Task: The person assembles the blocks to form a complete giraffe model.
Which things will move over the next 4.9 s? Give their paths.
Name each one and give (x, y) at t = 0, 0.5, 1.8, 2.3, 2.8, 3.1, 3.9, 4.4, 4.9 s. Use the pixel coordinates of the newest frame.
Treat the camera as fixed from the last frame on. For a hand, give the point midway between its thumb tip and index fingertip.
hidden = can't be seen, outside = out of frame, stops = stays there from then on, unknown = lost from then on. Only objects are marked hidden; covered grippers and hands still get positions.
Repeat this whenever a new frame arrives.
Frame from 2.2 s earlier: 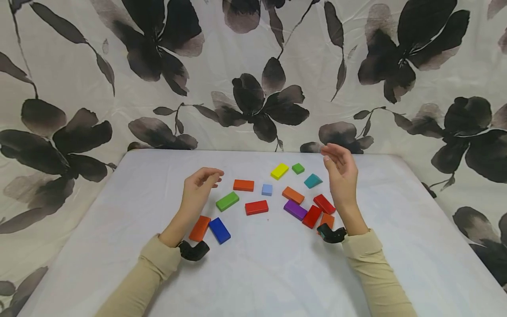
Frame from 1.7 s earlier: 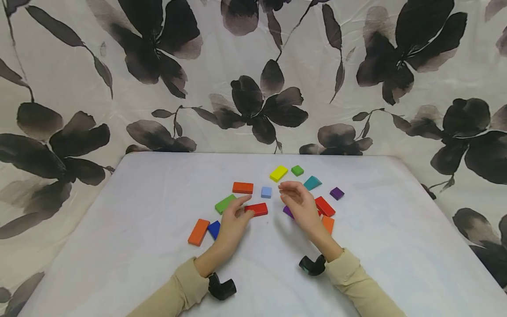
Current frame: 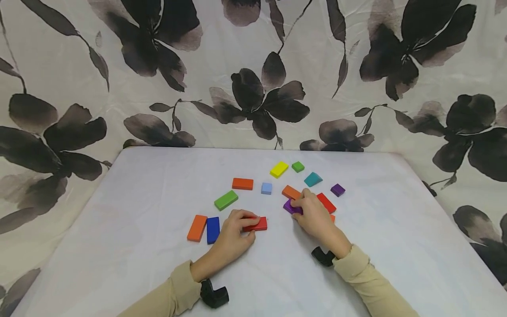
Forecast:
long purple rectangular block: (293, 208) (294, 207) (286, 214) (282, 217) (282, 222) stops
left hand: (250, 224) (252, 224) (255, 222) (260, 222) (261, 223) (260, 223) (262, 224) (261, 221) (217, 228)
right hand: (284, 208) (284, 208) (276, 214) (272, 218) (272, 222) stops

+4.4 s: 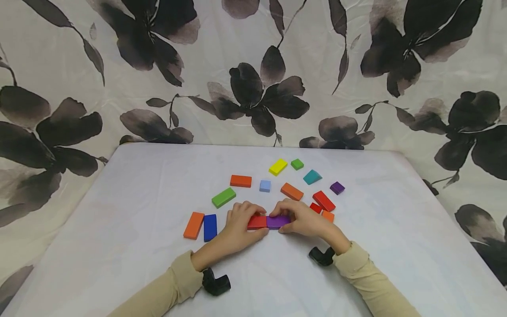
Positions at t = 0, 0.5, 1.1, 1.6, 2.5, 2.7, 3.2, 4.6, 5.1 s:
dark blue rectangular block: (210, 228) (210, 227) (219, 245) (241, 255) (252, 243) (251, 240) (253, 237) stops
left hand: (259, 219) (214, 226) (218, 249) (239, 260) (245, 238) (244, 236) (244, 233) (248, 228) (254, 228)

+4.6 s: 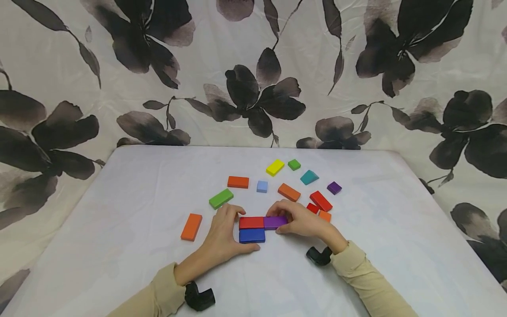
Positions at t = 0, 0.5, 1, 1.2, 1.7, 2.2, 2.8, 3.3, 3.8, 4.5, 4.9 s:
orange rectangular block: (289, 193) (289, 193) (289, 193) (289, 193) (289, 193) (289, 193) (289, 191) (289, 191) (284, 190) (277, 227) (278, 244)
right hand: (264, 221) (264, 222) (264, 222) (264, 222) (264, 222) (265, 220) (281, 189) (282, 191) (279, 189) (272, 226) (271, 243)

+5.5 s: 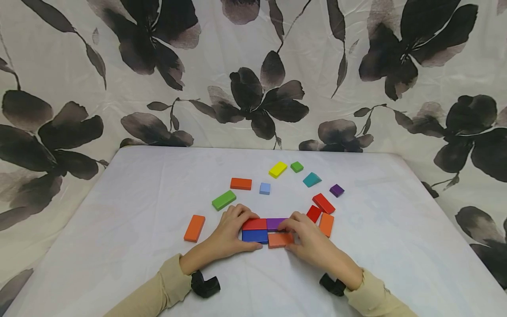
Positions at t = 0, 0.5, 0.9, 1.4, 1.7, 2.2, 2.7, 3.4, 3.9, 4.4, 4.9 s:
red rectangular block: (324, 203) (324, 203) (324, 203) (324, 203) (324, 203) (324, 203) (324, 203) (324, 203) (323, 205) (326, 196) (318, 191)
right hand: (273, 237) (270, 233) (267, 232) (268, 232) (268, 231) (269, 231) (274, 223) (316, 202) (316, 204) (317, 197) (310, 191)

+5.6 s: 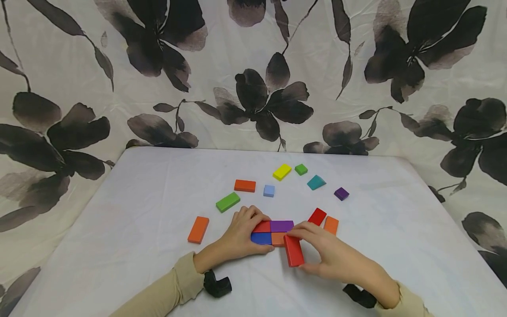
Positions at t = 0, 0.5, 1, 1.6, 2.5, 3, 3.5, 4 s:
red rectangular block: (294, 251) (294, 269) (293, 260) stops
right hand: (284, 249) (283, 268) (283, 257) (279, 249) (277, 246) unknown

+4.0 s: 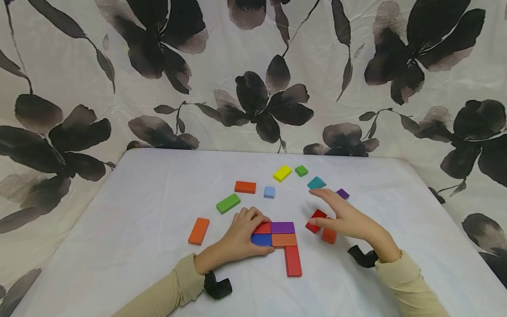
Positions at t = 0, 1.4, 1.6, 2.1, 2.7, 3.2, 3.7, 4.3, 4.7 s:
small purple square block: (342, 194) (343, 199) (345, 203) (346, 206) (347, 202) (346, 202) (339, 200) (320, 220) (307, 256)
right hand: (302, 205) (334, 200) (334, 203) (337, 207) (337, 202) (336, 201) (329, 201) (310, 222) (295, 260)

